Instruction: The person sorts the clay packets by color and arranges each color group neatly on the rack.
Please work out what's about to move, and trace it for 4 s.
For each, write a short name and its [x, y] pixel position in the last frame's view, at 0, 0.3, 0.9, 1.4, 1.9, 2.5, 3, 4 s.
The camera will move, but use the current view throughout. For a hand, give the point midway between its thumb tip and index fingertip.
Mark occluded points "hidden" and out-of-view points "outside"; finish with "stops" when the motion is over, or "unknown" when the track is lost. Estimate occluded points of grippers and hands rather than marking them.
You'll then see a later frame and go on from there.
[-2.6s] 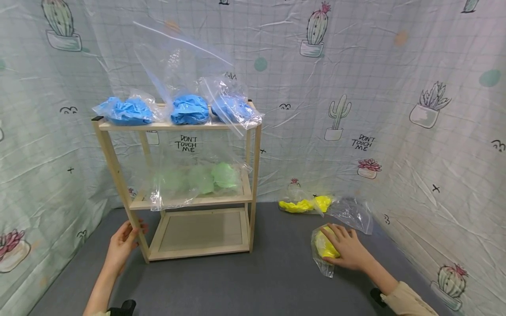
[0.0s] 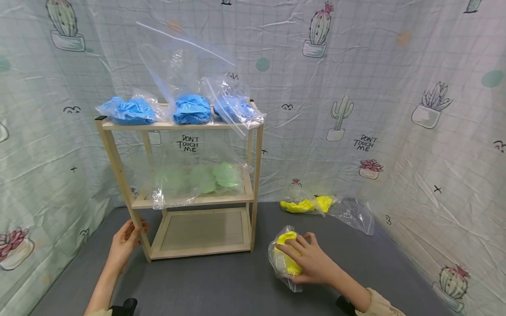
yellow clay packet: [288, 255] [267, 256] [226, 256] [217, 234] [216, 237] [219, 237] [220, 237] [190, 226]
right hand: [280, 262] [261, 266] [218, 267] [214, 239] [215, 240] [223, 252] [223, 258] [185, 251]

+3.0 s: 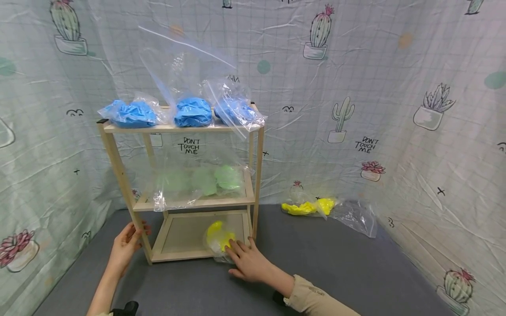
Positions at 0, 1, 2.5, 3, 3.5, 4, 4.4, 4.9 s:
yellow clay packet: [221, 239] [192, 228] [183, 228] stops
right hand: [224, 260] [186, 253] [254, 245] [299, 218] [303, 205] [298, 205] [298, 210] [299, 212]

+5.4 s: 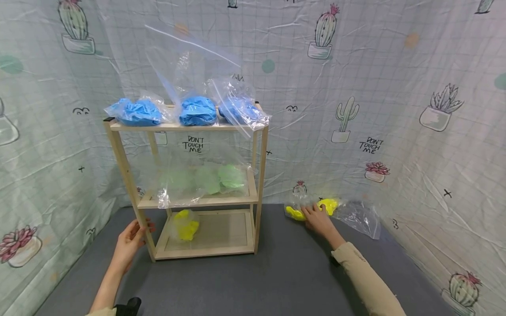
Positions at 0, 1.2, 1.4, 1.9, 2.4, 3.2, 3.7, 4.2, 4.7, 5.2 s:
elongated yellow clay packet: [300, 213] [299, 238] [290, 245] [258, 255] [224, 245] [213, 231] [212, 238] [216, 243] [217, 237] [211, 232]
right hand: [301, 215] [302, 240] [294, 247] [261, 262] [225, 252] [210, 241] [213, 250] [227, 254] [220, 254] [206, 245]

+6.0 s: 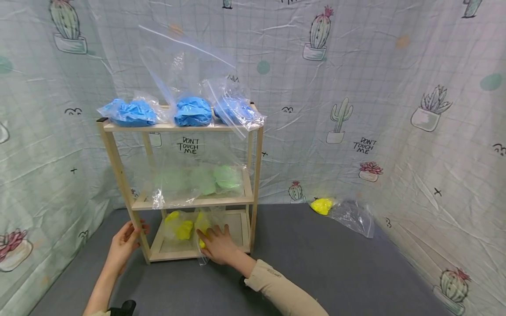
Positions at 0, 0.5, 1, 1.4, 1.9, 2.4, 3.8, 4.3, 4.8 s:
yellow clay in large zip bag: [323, 206] [323, 206] [323, 206] [323, 206] [323, 206] [322, 206] [325, 220] [322, 219] [320, 223]
right hand: [196, 241] [213, 248] [270, 237] [314, 216] [328, 206] [322, 208] [326, 217] [323, 221] [321, 226]

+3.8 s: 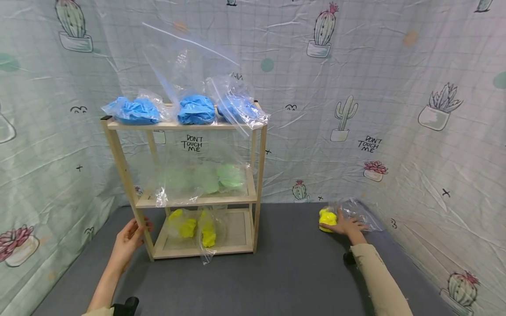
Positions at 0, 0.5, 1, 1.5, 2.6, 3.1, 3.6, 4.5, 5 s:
yellow clay in large zip bag: [329, 219] [325, 218] [323, 222] [323, 228] [290, 252] [248, 262] [222, 246] [222, 217] [229, 217]
right hand: [330, 217] [326, 220] [324, 225] [324, 229] [288, 257] [247, 272] [217, 255] [216, 222] [223, 222]

